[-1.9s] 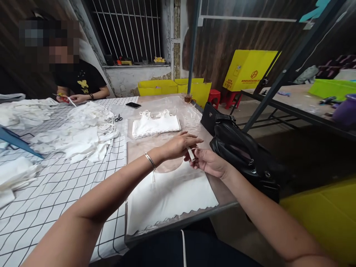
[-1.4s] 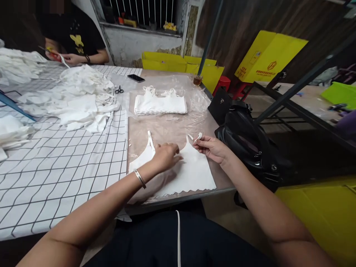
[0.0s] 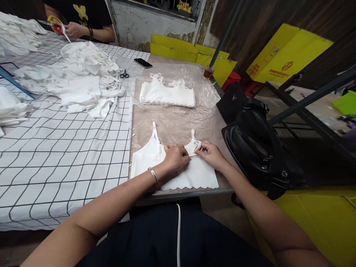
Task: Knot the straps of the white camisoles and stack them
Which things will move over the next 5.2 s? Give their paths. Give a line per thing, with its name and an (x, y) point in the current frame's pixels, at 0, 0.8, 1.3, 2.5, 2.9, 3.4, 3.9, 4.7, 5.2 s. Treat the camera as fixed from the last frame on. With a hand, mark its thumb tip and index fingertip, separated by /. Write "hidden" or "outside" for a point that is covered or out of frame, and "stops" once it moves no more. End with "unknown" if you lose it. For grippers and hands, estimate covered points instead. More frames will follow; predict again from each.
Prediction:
white camisole: (175, 171) (174, 170) (174, 170) (174, 170) (174, 170) (174, 171) (174, 171) (175, 166) (184, 169)
left hand: (190, 158)/(187, 160) (192, 156)/(187, 160) (191, 157)/(188, 160) (190, 157)/(188, 160) (189, 156)/(187, 160) (190, 155)/(187, 160) (190, 156)/(188, 160) (178, 160)/(175, 147) (140, 159)/(129, 163)
right hand: (194, 152)/(194, 152) (191, 154)/(191, 156) (192, 154)/(193, 155) (197, 152)/(196, 153) (191, 153)/(191, 155) (194, 154)/(192, 158) (194, 154)/(195, 157) (193, 122)/(198, 124) (223, 152)/(228, 157)

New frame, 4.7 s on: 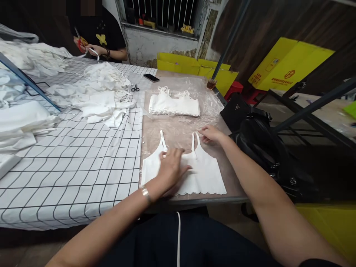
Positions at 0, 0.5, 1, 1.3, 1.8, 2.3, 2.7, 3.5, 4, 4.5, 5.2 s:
white camisole: (182, 172) (192, 175) (185, 61) (178, 100) (175, 104) stops
white camisole: hidden hidden hidden hidden (104, 110) (116, 136) (160, 170) (163, 166) (165, 178) (183, 153) (171, 165)
left hand: (186, 166)/(182, 154) (151, 165)/(141, 169) (147, 54)/(147, 47) (154, 97)/(154, 94) (126, 108)/(121, 106) (144, 153)/(137, 162) (163, 134)/(162, 137) (141, 156)/(135, 158) (159, 152)/(160, 158) (163, 137)/(168, 140) (160, 190)/(149, 191)
right hand: (199, 130)/(204, 132) (229, 158)/(235, 164) (216, 66)/(219, 61) (196, 101)/(200, 97) (201, 113)/(208, 111) (196, 162)/(204, 160) (158, 194)/(167, 164) (190, 161)/(192, 157) (154, 165)/(161, 161) (199, 111)/(190, 128) (188, 161)/(193, 156)

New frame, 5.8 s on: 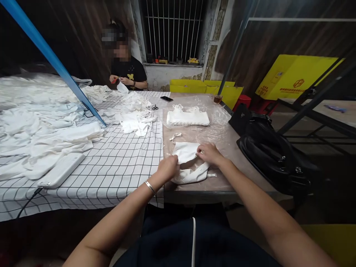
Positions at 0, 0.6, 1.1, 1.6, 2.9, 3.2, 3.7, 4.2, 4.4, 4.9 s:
white camisole: (188, 160) (193, 117) (194, 110) (180, 128) (194, 163) (194, 162) (192, 162) (195, 162) (196, 161) (198, 164)
left hand: (178, 164)/(177, 163) (160, 120)/(161, 119) (160, 96)/(157, 98) (211, 111)/(209, 108) (219, 191)/(219, 181) (215, 185)/(211, 187) (213, 167)/(212, 168) (208, 173)/(209, 174) (211, 172)/(211, 174) (180, 178)/(183, 173)
right hand: (197, 153)/(198, 154) (231, 102)/(233, 102) (228, 104)/(237, 103) (185, 138)/(186, 142) (221, 161)/(222, 161) (224, 147)/(229, 154) (225, 156)/(228, 156) (243, 132)/(249, 129) (242, 115)/(248, 114) (225, 158)/(228, 162)

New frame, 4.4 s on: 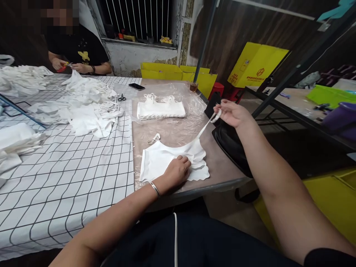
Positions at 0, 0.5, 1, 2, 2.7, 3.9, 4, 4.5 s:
white camisole: (172, 160) (175, 163) (177, 167) (175, 168) (181, 167) (177, 173) stops
left hand: (188, 169)/(189, 170) (154, 184)/(159, 176) (147, 179)/(147, 183) (168, 186)/(172, 172) (158, 139)/(166, 135) (168, 161)/(167, 161) stops
right hand: (216, 106)/(221, 105) (202, 152)/(204, 155) (207, 174)/(210, 174) (155, 103)/(154, 107) (161, 170)/(158, 176) (171, 153)/(172, 152) (171, 154)/(171, 154) (171, 157)/(170, 158)

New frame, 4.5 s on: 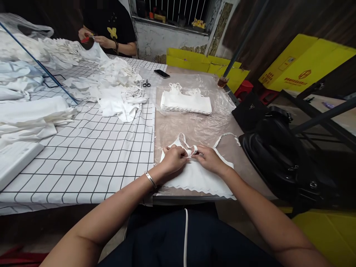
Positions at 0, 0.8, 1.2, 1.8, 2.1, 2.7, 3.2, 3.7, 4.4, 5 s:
white camisole: (196, 175) (195, 170) (194, 170) (190, 170) (189, 170) (192, 170) (197, 175) (191, 173) (190, 175) (189, 175)
left hand: (188, 159)/(186, 160) (180, 199)/(182, 176) (169, 184)/(167, 172) (213, 207)/(219, 184) (208, 198)/(219, 191) (220, 155)/(228, 156) (220, 142)/(220, 149) (206, 167)/(204, 163) (209, 164)/(206, 167) (210, 164)/(205, 169)
right hand: (193, 156)/(192, 157) (177, 125)/(176, 123) (187, 134)/(193, 133) (210, 138)/(214, 142) (210, 116)/(211, 113) (233, 176)/(229, 165) (223, 175)/(219, 177) (219, 155)/(219, 155) (209, 159)/(209, 159) (211, 162)/(212, 162)

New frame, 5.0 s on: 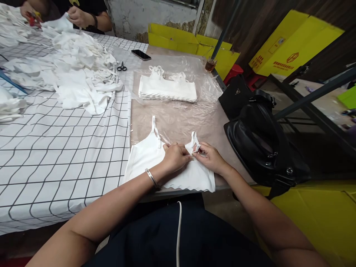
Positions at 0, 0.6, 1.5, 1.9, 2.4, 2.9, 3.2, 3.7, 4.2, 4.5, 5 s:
white camisole: (170, 169) (173, 165) (179, 51) (170, 82) (170, 87) stops
white camisole: hidden hidden hidden hidden (87, 95) (58, 95) (10, 103) (115, 161) (173, 160) (169, 162) (181, 85)
left hand: (193, 156)/(188, 161) (179, 156)/(176, 150) (122, 37)/(120, 25) (147, 87)/(145, 83) (96, 73)/(85, 74) (11, 78)/(19, 88) outside (130, 100)/(129, 95) (166, 172)/(164, 173) (186, 135)/(191, 121) (161, 33)/(157, 18)
right hand: (193, 154)/(194, 154) (198, 130)/(209, 130) (221, 51)/(229, 49) (190, 89)/(195, 87) (194, 95)/(201, 96) (179, 134)/(186, 133) (169, 144)/(178, 142) (121, 109)/(136, 97) (195, 134)/(197, 135) (184, 124)/(190, 127) (207, 96)/(209, 98)

